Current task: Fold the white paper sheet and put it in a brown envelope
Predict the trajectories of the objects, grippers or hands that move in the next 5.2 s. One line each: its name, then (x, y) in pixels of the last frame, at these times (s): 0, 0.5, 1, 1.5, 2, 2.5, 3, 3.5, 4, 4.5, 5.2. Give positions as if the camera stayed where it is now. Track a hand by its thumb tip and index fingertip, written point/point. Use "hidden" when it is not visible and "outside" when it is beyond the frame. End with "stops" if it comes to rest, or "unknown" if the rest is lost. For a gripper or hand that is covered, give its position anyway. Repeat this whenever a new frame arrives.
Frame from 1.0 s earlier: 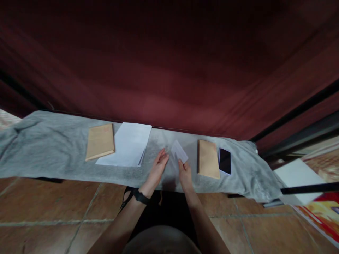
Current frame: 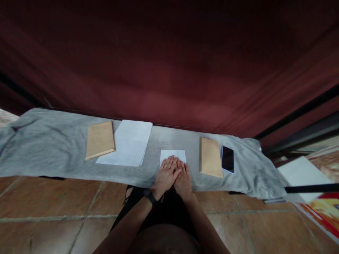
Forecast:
left hand: (178, 170)/(178, 159) (173, 171)/(168, 158) (167, 170)/(161, 158) (185, 169)/(183, 158) (174, 163)/(172, 153) (171, 163)/(173, 154) (167, 161)/(164, 151) (165, 160)/(162, 151) (174, 164)/(176, 154) (169, 162)/(168, 152) (169, 164)/(164, 153)
right hand: (176, 174)/(173, 162) (177, 172)/(181, 162) (181, 173)/(186, 163) (184, 174)/(185, 163) (181, 169)/(184, 160) (174, 160)/(175, 153) (178, 160)/(182, 152) (184, 162)/(188, 154) (173, 157)/(171, 151) (174, 159)/(175, 151) (179, 162)/(184, 154)

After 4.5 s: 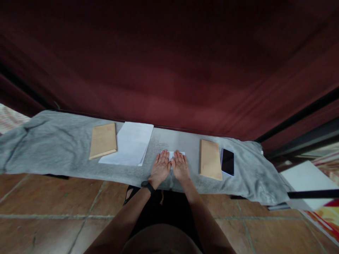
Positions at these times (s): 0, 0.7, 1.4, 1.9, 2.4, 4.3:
brown envelope: (103, 140) (103, 140) (103, 140) (102, 142) (89, 154) (157, 171)
left hand: (169, 163)/(168, 154) (168, 166)/(164, 154) (148, 169)/(153, 162) (100, 152)/(90, 153) (87, 165)/(82, 165) (167, 193)/(165, 184)
right hand: (173, 161)/(175, 153) (179, 164)/(183, 155) (167, 166)/(168, 158) (166, 169)/(167, 160) (166, 168)/(166, 160) (171, 176)/(171, 171)

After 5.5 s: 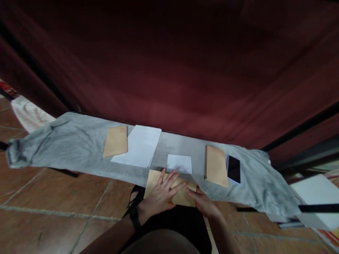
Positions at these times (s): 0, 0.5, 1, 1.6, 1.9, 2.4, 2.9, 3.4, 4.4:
folded white paper: (179, 164) (179, 164) (179, 163) (178, 164) (175, 166) (175, 165) (185, 157) (187, 162) hidden
brown envelope: (172, 189) (176, 191) (153, 174) (151, 175) (151, 175) (148, 176) (148, 177) (149, 177) (163, 178)
left hand: (173, 203)/(184, 183) (169, 202)/(182, 182) (152, 181)/(156, 162) (150, 183)/(153, 163) (150, 184)/(153, 164) (147, 186)/(149, 166) (148, 187)/(148, 165) (149, 188)/(150, 166) (162, 189)/(167, 166)

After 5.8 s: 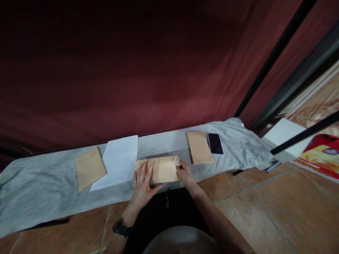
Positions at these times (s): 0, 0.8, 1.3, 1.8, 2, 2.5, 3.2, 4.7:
brown envelope: (158, 170) (165, 156) (167, 157) (163, 158) (160, 159) (161, 161) (160, 159) (160, 157)
left hand: (157, 182)/(151, 165) (165, 169)/(162, 163) (166, 170)/(161, 163) (161, 173)/(158, 161) (158, 174)/(157, 162) (167, 151)/(164, 144) (171, 170)/(172, 161) (170, 159)/(170, 151)

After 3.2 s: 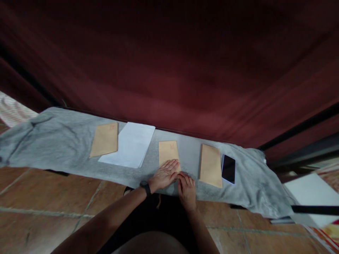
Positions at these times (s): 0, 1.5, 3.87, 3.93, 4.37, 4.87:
brown envelope: (169, 159) (169, 157) (175, 158) (176, 158) (178, 152) (168, 157)
left hand: (177, 175)/(180, 166) (179, 163)/(181, 155) unknown
right hand: (180, 182)/(177, 176) (169, 186)/(169, 176) (178, 176)/(177, 177) (179, 175)/(178, 176) (184, 175)/(182, 166) (174, 172)/(171, 165)

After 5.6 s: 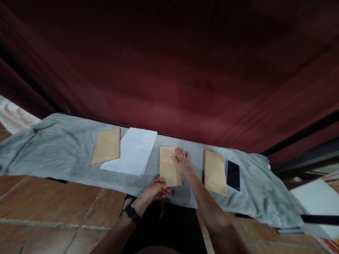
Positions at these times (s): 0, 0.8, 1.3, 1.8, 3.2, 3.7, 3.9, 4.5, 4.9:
brown envelope: (171, 167) (170, 166) (171, 161) (182, 164) (176, 167) stops
left hand: (170, 183)/(168, 182) (170, 183)/(168, 182) (171, 181)/(170, 173) (180, 184)/(184, 174) (185, 162)/(186, 154) (185, 176)/(189, 168) (185, 181)/(189, 173) (182, 205)/(186, 191) (182, 208)/(188, 188)
right hand: (175, 158)/(176, 150) (172, 185)/(171, 173) (172, 192)/(171, 177) (184, 182)/(180, 182) (186, 197)/(182, 184) (187, 197)/(184, 185) (188, 197)/(186, 184) (182, 182)/(178, 174) (177, 164)/(177, 155)

